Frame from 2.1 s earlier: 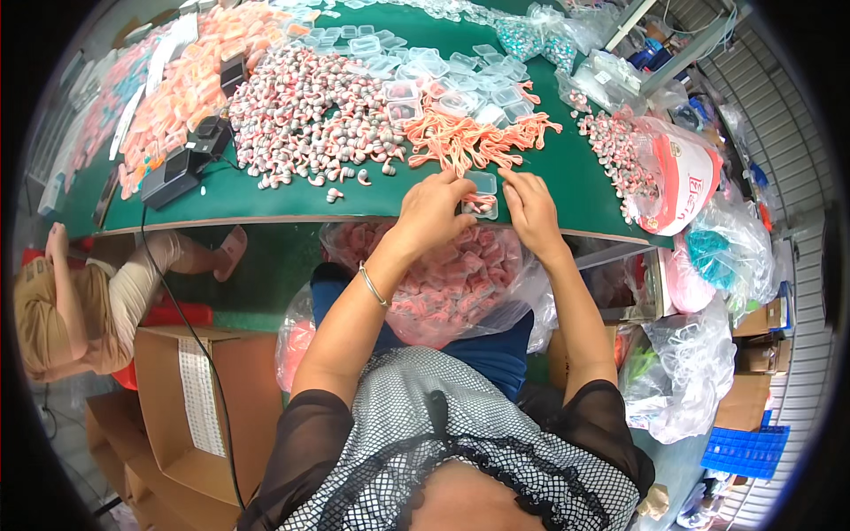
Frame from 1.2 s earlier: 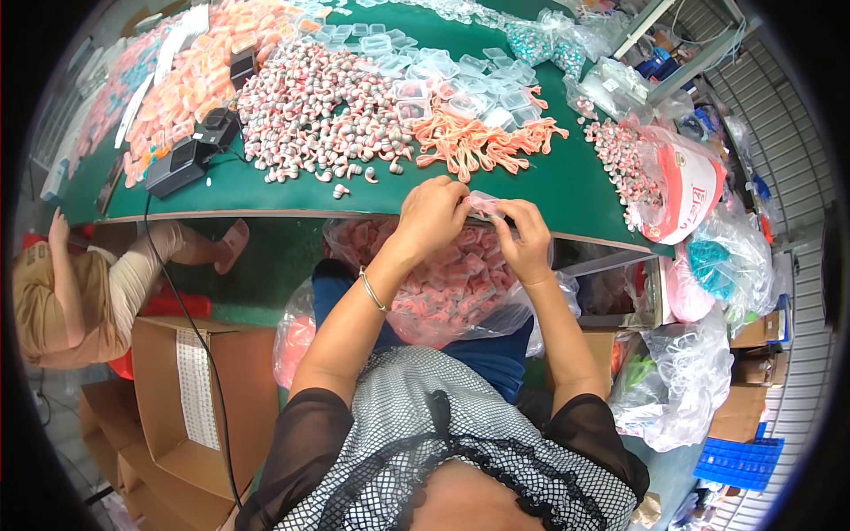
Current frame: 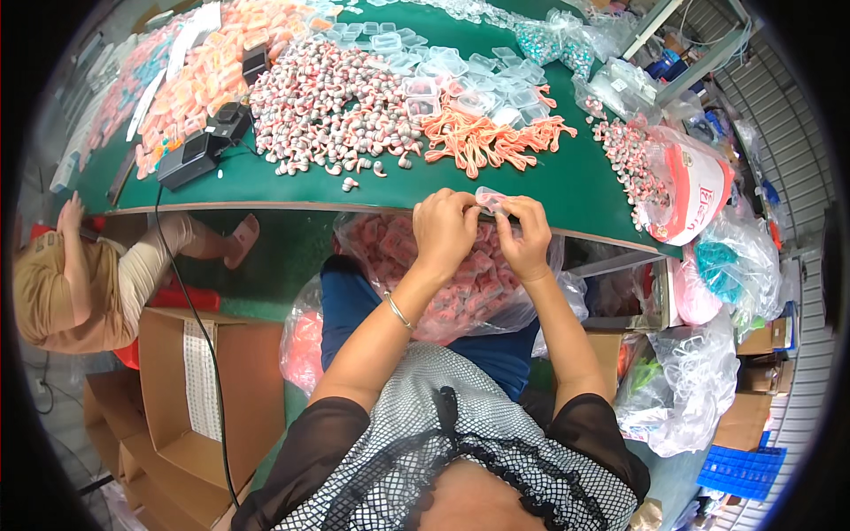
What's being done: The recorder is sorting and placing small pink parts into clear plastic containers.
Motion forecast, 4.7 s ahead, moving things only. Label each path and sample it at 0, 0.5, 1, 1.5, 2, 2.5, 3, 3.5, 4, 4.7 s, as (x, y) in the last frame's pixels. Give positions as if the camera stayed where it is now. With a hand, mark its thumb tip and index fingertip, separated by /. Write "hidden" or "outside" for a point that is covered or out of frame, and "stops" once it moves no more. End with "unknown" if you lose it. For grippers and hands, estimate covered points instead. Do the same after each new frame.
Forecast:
clear plastic hinged case: (490, 200) (489, 200) (495, 206) (481, 231) (467, 254) hidden hidden hidden hidden hidden
clear plastic hinged case: hidden hidden hidden hidden hidden (441, 101) (503, 196) stops
pink and grey earplug: hidden hidden hidden hidden hidden hidden (379, 176) (468, 195) (481, 196) (494, 204)
pink and grey earplug: hidden hidden hidden hidden hidden hidden hidden hidden (596, 158) (504, 205)
left hand: (479, 207)/(472, 200) (481, 207)/(472, 211) (478, 209)/(483, 177) (473, 235)/(466, 225) (463, 256)/(457, 254) (431, 232)/(434, 226) (376, 182)/(374, 174) (466, 195)/(465, 188) (477, 196)/(475, 188) (495, 211)/(492, 188)
right hand: (500, 215)/(505, 206) (499, 214)/(505, 206) (497, 219)/(504, 205) (482, 238)/(483, 223) (462, 165)/(459, 154) (443, 100)/(438, 95) (516, 203)/(516, 196) (608, 168)/(613, 161) (600, 159)/(600, 154) (511, 196)/(513, 192)

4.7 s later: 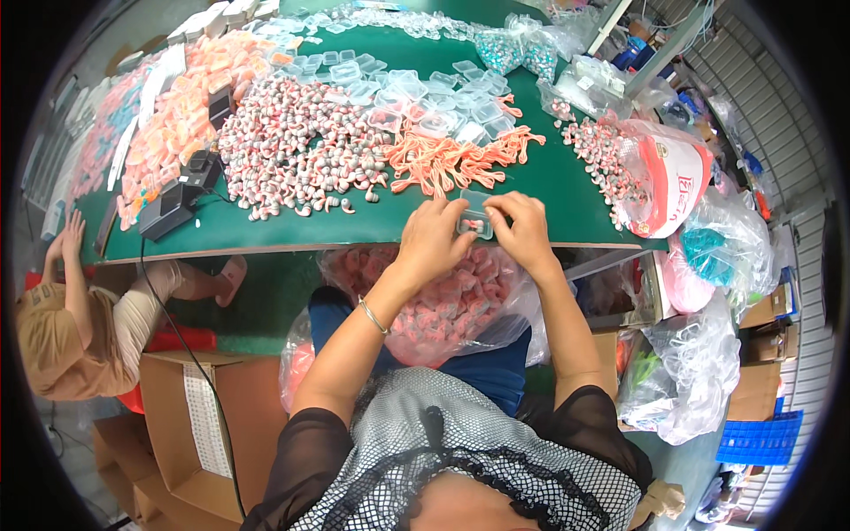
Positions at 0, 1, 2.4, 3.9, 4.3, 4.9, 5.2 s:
clear plastic hinged case: (475, 216) (476, 219) (478, 218) (472, 223) (473, 221) (479, 232) (467, 239)
left hand: (470, 232)/(464, 209) (469, 244)/(463, 217) (473, 244)/(469, 213) (465, 233)/(456, 231) (466, 228)/(455, 232) (465, 236)/(469, 219) (460, 241)/(456, 232)
right hand: (485, 214)/(486, 210) (488, 221)/(487, 215) (490, 205)/(492, 193) (483, 235)/(491, 226) (483, 235)/(489, 225) (483, 239)/(487, 222) (471, 248)/(471, 231)

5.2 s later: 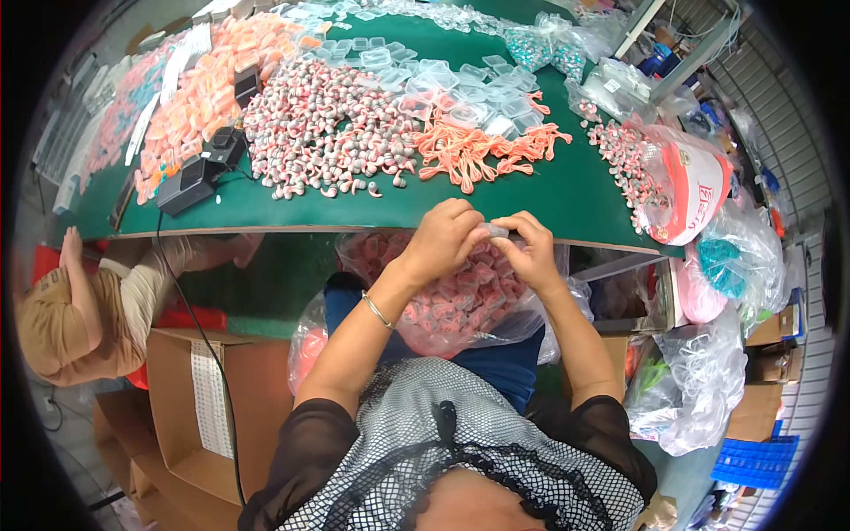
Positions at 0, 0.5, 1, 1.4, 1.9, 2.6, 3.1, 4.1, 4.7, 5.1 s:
clear plastic hinged case: (493, 231) (492, 269) hidden hidden hidden hidden hidden hidden hidden hidden
clear plastic hinged case: hidden hidden (511, 170) (521, 202) (521, 202) (521, 202) (521, 197) (519, 195) (517, 205) (515, 205)
pink and grey earplug: hidden hidden hidden hidden (416, 180) (511, 210) (511, 212) hidden (508, 216) (504, 217)
coiled pink cord: hidden hidden hidden hidden hidden hidden hidden hidden (519, 170) (521, 197)
left hand: (484, 233)/(481, 224) (484, 277)/(483, 262) (456, 236)/(459, 227) (396, 186)/(394, 179) (415, 189)/(420, 180) (507, 210)/(505, 206) (515, 213)/(508, 207) (511, 218)/(511, 190) (504, 230)/(505, 206) (503, 230)/(501, 205)
right hand: (494, 241)/(495, 223) (465, 129)/(471, 122) (526, 184)/(528, 178) (533, 220)/(537, 214) (608, 174)/(611, 172) (529, 218)/(525, 211) (533, 220)/(529, 213) (528, 212)/(525, 208) (526, 174)/(527, 168) (537, 203)/(537, 197)

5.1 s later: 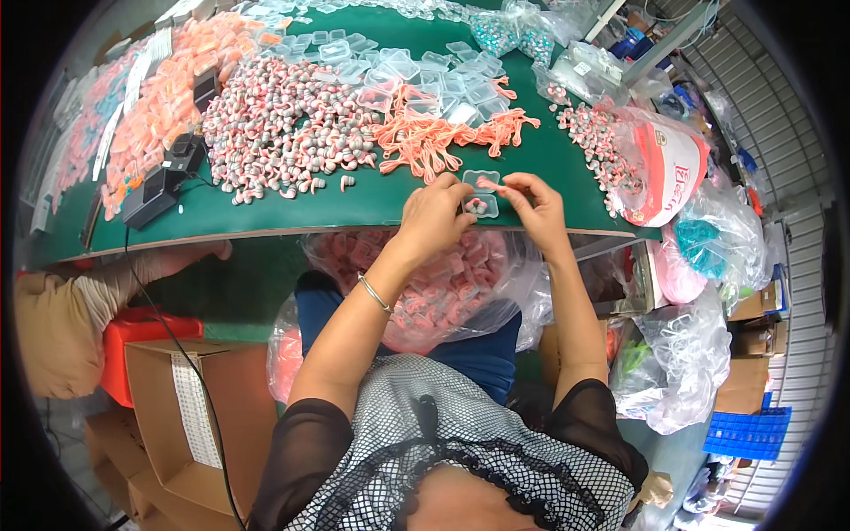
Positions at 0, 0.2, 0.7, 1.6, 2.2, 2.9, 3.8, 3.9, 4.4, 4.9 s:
clear plastic hinged case: (481, 194) (482, 193) (483, 196) (481, 205) (479, 206) (478, 223) hidden hidden hidden hidden
clear plastic hinged case: hidden hidden hidden hidden hidden hidden (474, 110) (493, 112) (478, 196) (476, 198)
coiled pink cord: (489, 185) (475, 199) (480, 202) hidden hidden hidden hidden hidden hidden hidden
left hand: (470, 220)/(468, 193) (470, 222)/(466, 192) (471, 222)/(477, 185) (472, 199)/(461, 195) (462, 214)/(461, 195) (472, 231)/(467, 213) (436, 286)/(436, 278) (434, 286)/(435, 278) (354, 186)/(348, 175) (376, 189)/(376, 173)
right hand: (505, 190)/(505, 183) (488, 202)/(489, 195) (498, 190)/(498, 175) (496, 206)/(496, 194) (490, 220)/(492, 207) (481, 231)/(484, 212) (467, 114)/(471, 104) (492, 118)/(497, 103) (472, 222)/(476, 199) (581, 152)/(583, 144)

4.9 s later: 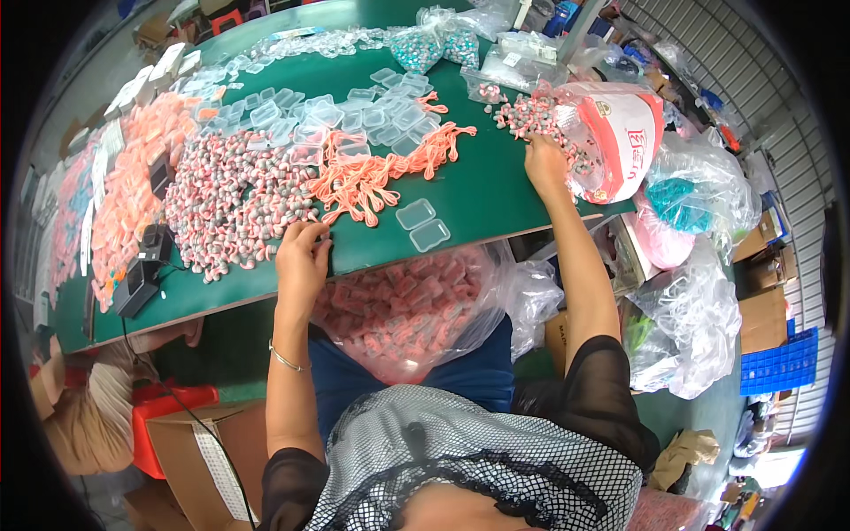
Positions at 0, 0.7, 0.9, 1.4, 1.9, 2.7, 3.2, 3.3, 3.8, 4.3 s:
pink and grey earplug: (323, 235) (413, 237) (429, 237) (429, 237) (424, 239) hidden hidden hidden hidden hidden
pink and grey earplug: hidden (448, 220) (436, 232) (437, 234) (434, 235) hidden hidden hidden hidden hidden
coiled pink cord: hidden hidden hidden (444, 161) (426, 211) (430, 234) (425, 235) hidden hidden hidden
left hand: (327, 241)/(324, 226) (411, 239)/(406, 236) (428, 238)/(422, 237) (433, 248)/(418, 221) (426, 255)/(415, 227) (426, 253)/(420, 230) (424, 250)/(409, 223) (421, 248)/(408, 230) (418, 244)/(411, 243) (416, 255)/(406, 232)
right hand: (527, 145)/(528, 136) (454, 214)/(451, 211) (444, 233)/(437, 229) (438, 169)/(443, 160) (441, 211)/(440, 203) (439, 206)/(432, 190) (443, 232)/(443, 221) (443, 240)/(441, 229) (440, 242)/(440, 232) (440, 246)/(440, 236)

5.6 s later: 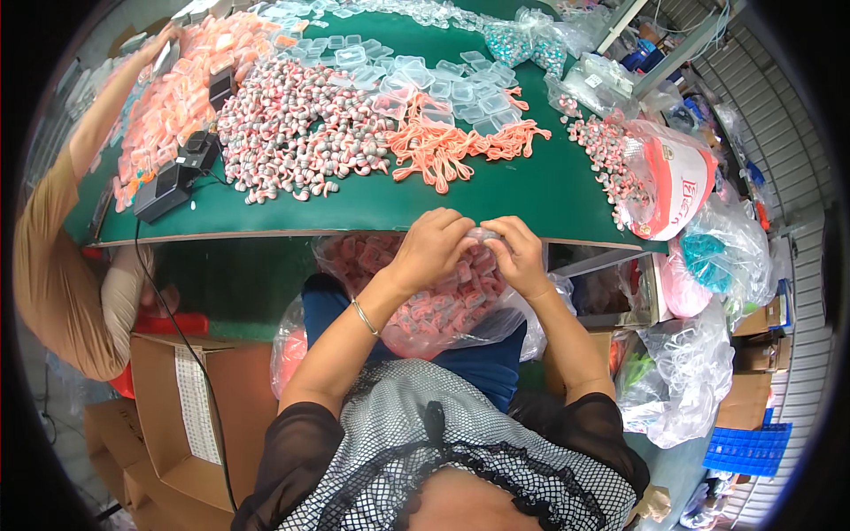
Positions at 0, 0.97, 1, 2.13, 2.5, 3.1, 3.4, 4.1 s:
clear plastic hinged case: (483, 235) (457, 287) (456, 291) hidden hidden hidden hidden hidden
pink and grey earplug: hidden hidden hidden (382, 187) (391, 188) (483, 213) stops
left hand: (470, 243)/(472, 225) (454, 292)/(456, 282) (452, 295)/(455, 286) (379, 190)/(378, 181) (388, 190)/(386, 180) (477, 213)/(477, 205) (477, 221)/(476, 206) (478, 230)/(476, 200)
right hand: (488, 240)/(488, 223) (467, 103)/(455, 93) (468, 105)/(456, 96) (591, 183)/(589, 177) (596, 167)/(596, 166) (499, 217)/(502, 209) (499, 213)/(496, 207) (498, 205)/(500, 198)

